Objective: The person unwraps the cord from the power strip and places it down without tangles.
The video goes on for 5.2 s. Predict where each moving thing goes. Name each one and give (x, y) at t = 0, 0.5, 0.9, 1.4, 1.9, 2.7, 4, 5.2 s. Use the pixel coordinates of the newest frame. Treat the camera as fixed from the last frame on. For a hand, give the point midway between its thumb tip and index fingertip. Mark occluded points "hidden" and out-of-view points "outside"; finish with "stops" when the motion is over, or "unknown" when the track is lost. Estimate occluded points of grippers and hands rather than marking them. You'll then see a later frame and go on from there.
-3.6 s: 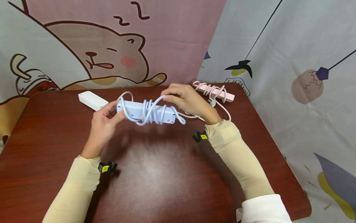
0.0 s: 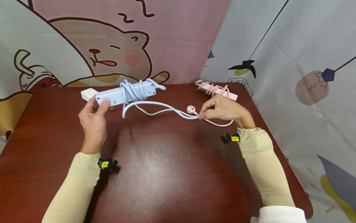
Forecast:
light blue power strip with cord: (126, 95) (125, 96) (128, 100) (129, 105) (131, 106) (132, 108) (132, 113) (140, 102)
left hand: (108, 95) (106, 96) (108, 97) (109, 99) (113, 99) (114, 101) (114, 106) (122, 96)
right hand: (205, 117) (211, 104) (217, 93) (220, 92) (218, 103) (189, 106) (165, 101) (185, 80)

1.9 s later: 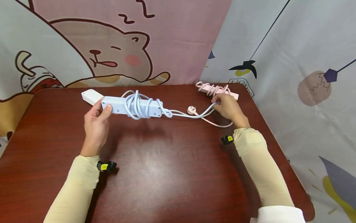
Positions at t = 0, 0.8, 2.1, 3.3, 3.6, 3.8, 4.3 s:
light blue power strip with cord: (132, 107) (133, 109) (133, 114) (140, 103) (143, 102) (145, 96) (140, 92)
left hand: (113, 100) (115, 102) (115, 107) (123, 97) (125, 96) (127, 91) (122, 89)
right hand: (218, 104) (189, 107) (165, 101) (185, 80) (192, 82) (197, 81) (190, 97)

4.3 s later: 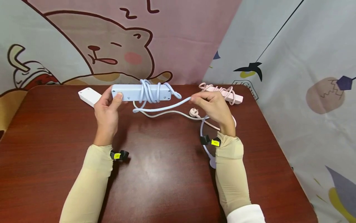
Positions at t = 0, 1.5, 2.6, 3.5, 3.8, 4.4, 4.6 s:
light blue power strip with cord: (141, 92) (143, 104) (137, 98) (125, 88) (130, 90) (137, 96) (141, 99)
left hand: (122, 89) (122, 90) (117, 89) (104, 85) (109, 86) (116, 88) (121, 89)
right hand: (195, 99) (211, 88) (241, 78) (221, 109) (213, 114) (203, 126) (203, 127)

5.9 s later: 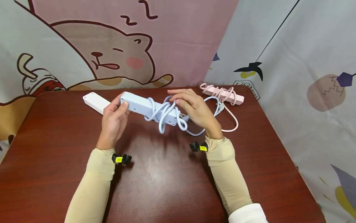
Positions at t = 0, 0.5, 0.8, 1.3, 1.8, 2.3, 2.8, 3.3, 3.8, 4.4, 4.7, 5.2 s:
light blue power strip with cord: (150, 108) (148, 107) (147, 103) (136, 93) (130, 91) (138, 100) (139, 103) (138, 97) (133, 92) (128, 87) (127, 88) (130, 93)
left hand: (131, 96) (129, 95) (129, 95) (117, 91) (110, 90) (117, 92) (119, 92) (119, 92) (114, 91) (108, 90) stops
right hand: (176, 101) (180, 103) (183, 99) (181, 106) (185, 107) (191, 99) (199, 92) (203, 92) (202, 101) (202, 110) (206, 112) (209, 107)

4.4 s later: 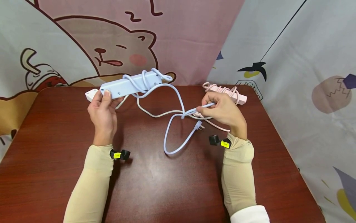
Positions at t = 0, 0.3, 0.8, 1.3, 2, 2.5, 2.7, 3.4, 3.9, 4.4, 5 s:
light blue power strip with cord: (131, 85) (131, 86) (133, 90) (136, 102) (132, 97) (130, 94) (131, 93) (139, 97) (145, 101) (144, 101) (135, 89)
left hand: (111, 88) (111, 88) (113, 87) (116, 88) (113, 88) (109, 86) (110, 86) (119, 88) (125, 89) (124, 89) (115, 88)
right hand: (206, 109) (209, 111) (212, 107) (213, 99) (240, 87) (241, 93) (237, 104) (200, 103) (173, 100) (172, 102) (174, 111)

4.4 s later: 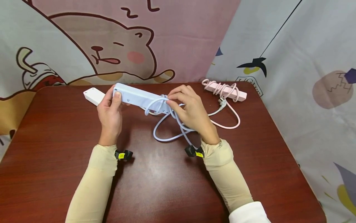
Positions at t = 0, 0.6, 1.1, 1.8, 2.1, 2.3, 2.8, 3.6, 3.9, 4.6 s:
light blue power strip with cord: (142, 99) (132, 87) (128, 85) (128, 92) (129, 92) (130, 93) (127, 89) (119, 82) (119, 86) (118, 91)
left hand: (121, 88) (112, 86) (107, 86) (105, 87) (107, 87) (107, 86) (107, 85) (98, 86) (97, 87) (95, 86)
right hand: (170, 100) (172, 110) (172, 106) (180, 101) (184, 97) (187, 93) (188, 98) (180, 119) (181, 112) (196, 95)

